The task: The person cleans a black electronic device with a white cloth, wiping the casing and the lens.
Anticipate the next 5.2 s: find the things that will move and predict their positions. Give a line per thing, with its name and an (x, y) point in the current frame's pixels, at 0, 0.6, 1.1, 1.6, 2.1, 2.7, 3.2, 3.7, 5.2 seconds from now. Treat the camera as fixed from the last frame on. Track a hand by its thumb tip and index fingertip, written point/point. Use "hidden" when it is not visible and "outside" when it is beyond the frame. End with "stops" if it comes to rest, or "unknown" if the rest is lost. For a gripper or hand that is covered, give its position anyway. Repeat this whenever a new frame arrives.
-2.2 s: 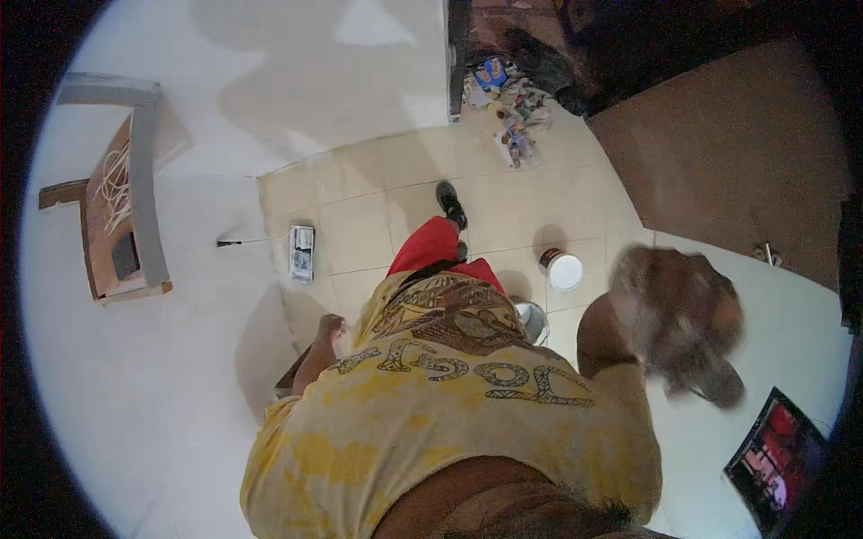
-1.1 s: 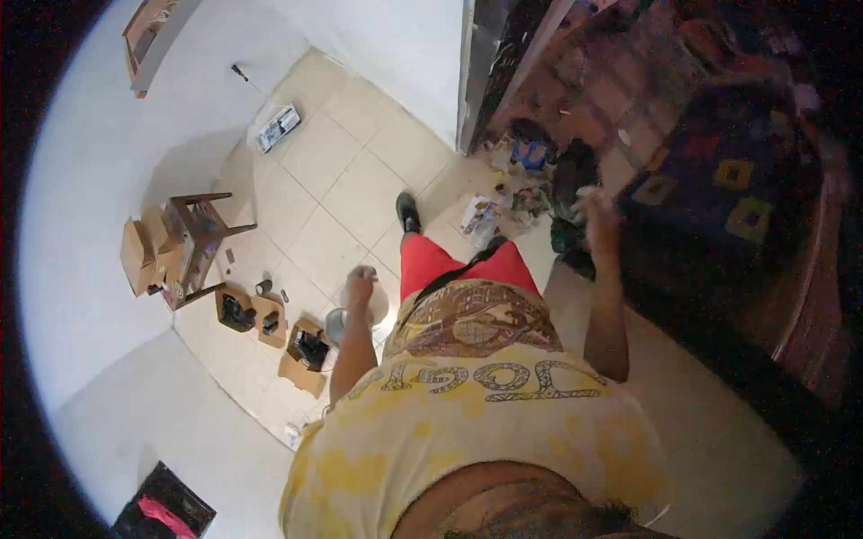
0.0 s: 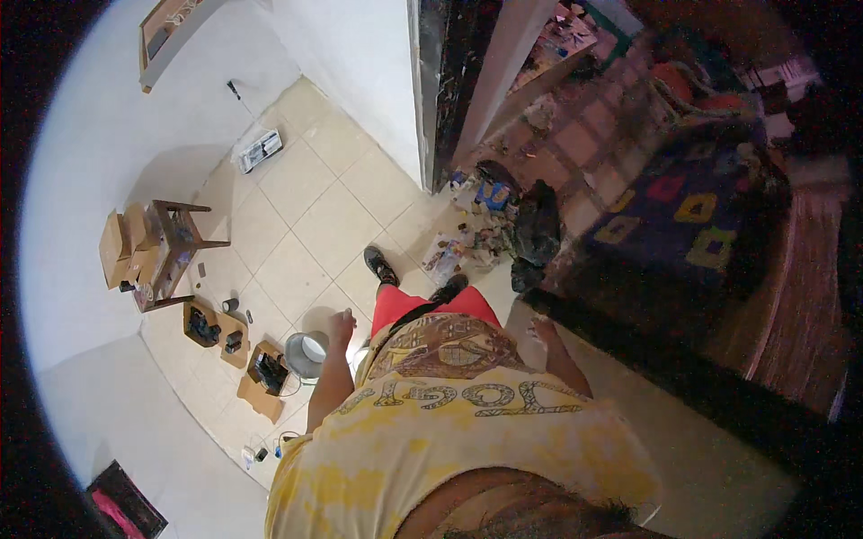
left hand: (348, 308)/(353, 320) (340, 311)/(343, 320) (282, 292)/(286, 292) (260, 310)/(267, 309) (210, 321)/(219, 319) (279, 331)/(284, 327) (207, 332)/(213, 332) (203, 318)/(209, 315) (280, 360)/(284, 365)
right hand: (533, 314)/(534, 314) (533, 292)/(531, 292) (455, 259)/(459, 258) (400, 217)/(405, 217) (235, 166)/(239, 167) (196, 285)/(200, 284) (183, 293)/(185, 290) (196, 288)/(199, 285) (244, 352)/(246, 353)

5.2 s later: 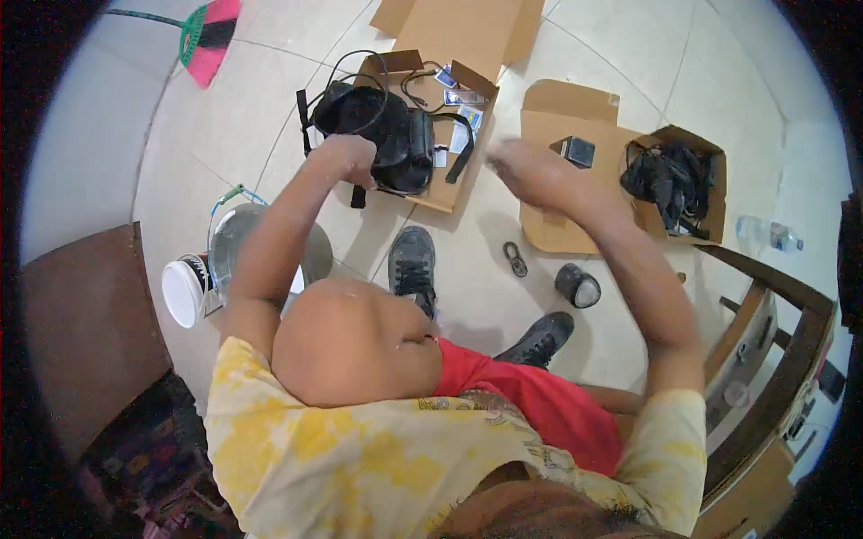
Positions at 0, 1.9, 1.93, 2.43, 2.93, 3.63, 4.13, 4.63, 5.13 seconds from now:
blue and yellow sachet: (467, 124) (432, 114) (435, 116) (441, 137) (465, 124) (459, 136) (454, 144) (445, 154) (437, 143)
blue and yellow sachet: (461, 140) hidden hidden (471, 169) (460, 154) (461, 175) (456, 180) (455, 190) (441, 163)
left hand: (364, 187)/(358, 168) (413, 120)/(415, 114) (419, 119)/(419, 111) (431, 133)/(435, 132) (417, 122)/(416, 107) (446, 122)/(453, 137) (446, 145)/(448, 140) (452, 153)/(445, 163) (436, 123)/(433, 115)
right hand: (504, 164)/(497, 163) (477, 136)/(475, 136) (482, 135)/(477, 133) (470, 137)/(460, 137) (467, 144)/(467, 143) (465, 159)/(463, 157) (462, 164)/(458, 163) (462, 168)/(459, 167) (484, 159)/(488, 149)

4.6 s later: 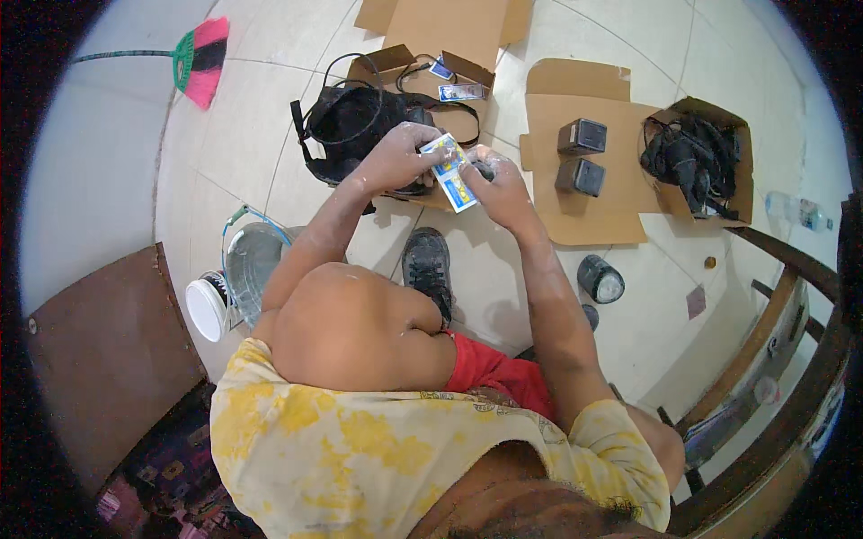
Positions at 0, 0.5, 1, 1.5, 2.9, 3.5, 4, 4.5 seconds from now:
white cleaning cloth: hidden hidden hidden hidden hidden (500, 156) (507, 142) (496, 138)
blue and white wipe packet: (461, 92) (461, 92) (467, 90) (480, 154) (426, 141) (443, 149) (499, 248) (499, 248)
blue and yellow sachet: (457, 190) (441, 162) (450, 179) stops
left hand: (450, 152)/(445, 162) (433, 120)/(430, 111) (449, 90)/(447, 85) (463, 154)/(463, 144) (434, 132)/(433, 134) (453, 155)/(451, 151) (482, 140)/(485, 137) (485, 154)/(491, 140)
right hand: (463, 166)/(462, 164) (487, 153)/(492, 141) (454, 168)/(478, 127) (497, 159)/(497, 147) (518, 178)/(514, 160) (530, 157)/(527, 157) (526, 152)/(527, 143) (502, 132)/(505, 122)

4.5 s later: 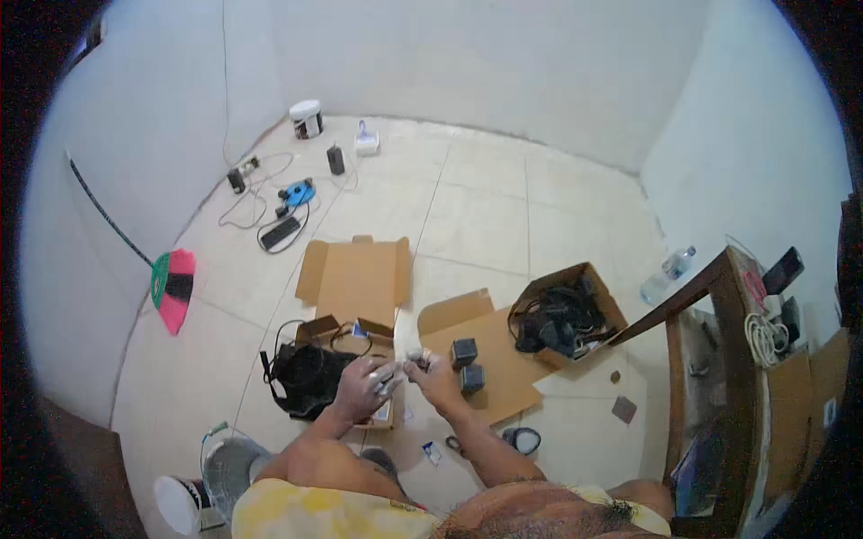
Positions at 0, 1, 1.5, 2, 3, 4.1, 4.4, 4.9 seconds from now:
black camera device with head mount: (358, 396) (358, 396) (358, 396) (358, 396) (350, 371) (387, 384) (380, 386) (381, 389)
white cleaning cloth: (399, 368) (396, 369) (367, 334) (375, 355) (416, 362) (404, 358) (389, 367) (391, 371)
left hand: (394, 379)/(395, 368) (388, 367)/(389, 368) (347, 329)/(360, 328) (353, 344)/(358, 345) (334, 383)/(331, 370) (366, 394)/(372, 373) (386, 397)/(373, 372) (391, 400)/(376, 379)
right hand: (403, 364)/(404, 358) (405, 376)/(404, 361) (425, 365)/(417, 357) (414, 380)/(405, 366) (412, 378)/(410, 374) (398, 390)/(401, 361) (386, 402)/(386, 373) (386, 406)/(389, 379)

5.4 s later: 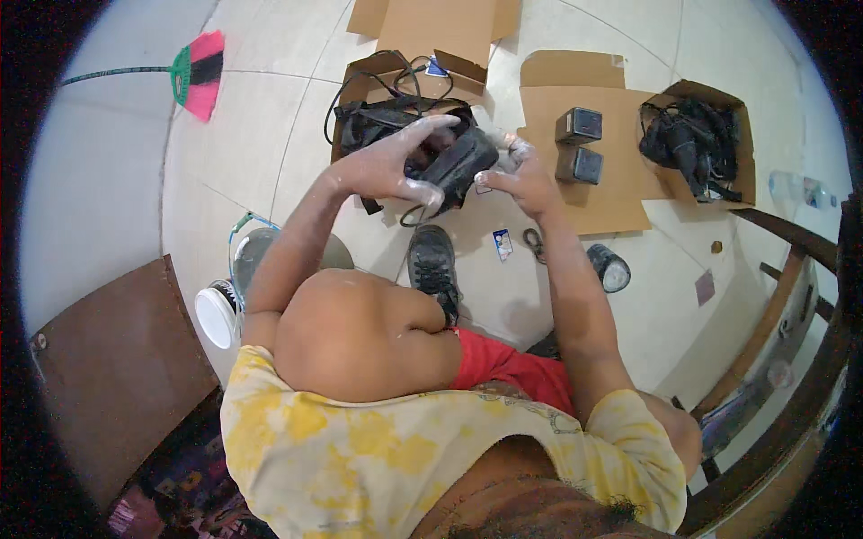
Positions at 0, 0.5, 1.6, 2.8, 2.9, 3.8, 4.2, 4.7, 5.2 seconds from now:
black camera device with head mount: (460, 164) (468, 165) (468, 175) (487, 153) (482, 154) (481, 155) (483, 140) (484, 127) (472, 130)
white cleaning cloth: (488, 129) (493, 117) hidden hidden hidden (448, 95) (456, 119) (471, 140) (484, 147)
left hand: (442, 189)/(450, 126) (446, 191)/(494, 120) (465, 184)/(469, 139) (398, 160)/(393, 146) (407, 172)/(404, 157) (419, 70)/(436, 74) (433, 100)/(440, 102) (468, 132)/(467, 126) (473, 156)/(472, 142)
right hand: (476, 178)/(479, 134) (498, 156)/(495, 126) (492, 146)/(464, 140) (513, 141)/(495, 134) (509, 144)/(496, 137) (504, 147)/(507, 133) (492, 152)/(495, 130) (478, 158)/(479, 144) (487, 155)/(486, 137)

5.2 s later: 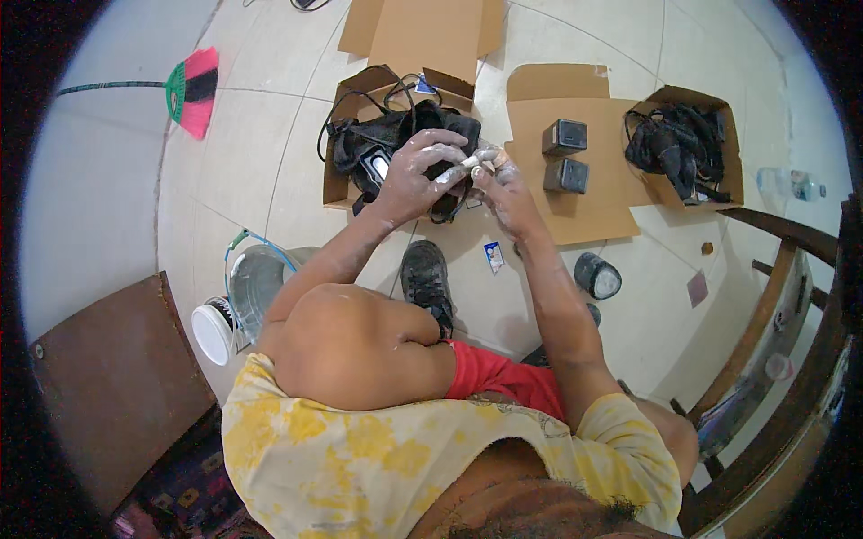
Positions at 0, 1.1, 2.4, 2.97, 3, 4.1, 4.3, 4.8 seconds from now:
black camera device with head mount: (460, 146) (480, 163) (493, 201) (497, 209) (496, 209) (500, 210) (504, 203) (507, 202)
white cleaning cloth: (472, 162) (397, 118) (502, 161) (513, 169) (512, 165) (516, 177) (500, 175) (500, 154)
left hand: (462, 171)/(460, 157) (392, 122)/(396, 114) (468, 181)/(495, 160) (468, 208)/(513, 172) (467, 205)/(511, 168) (468, 211)/(512, 177) (457, 216)/(504, 173) (456, 179)/(497, 147)
right hand: (475, 170)/(474, 152) (519, 123)/(463, 122) (554, 145)/(477, 131) (561, 148)/(483, 131) (561, 147)/(483, 131) (560, 149)/(487, 133) (569, 147)/(495, 129) (571, 145)/(498, 126)

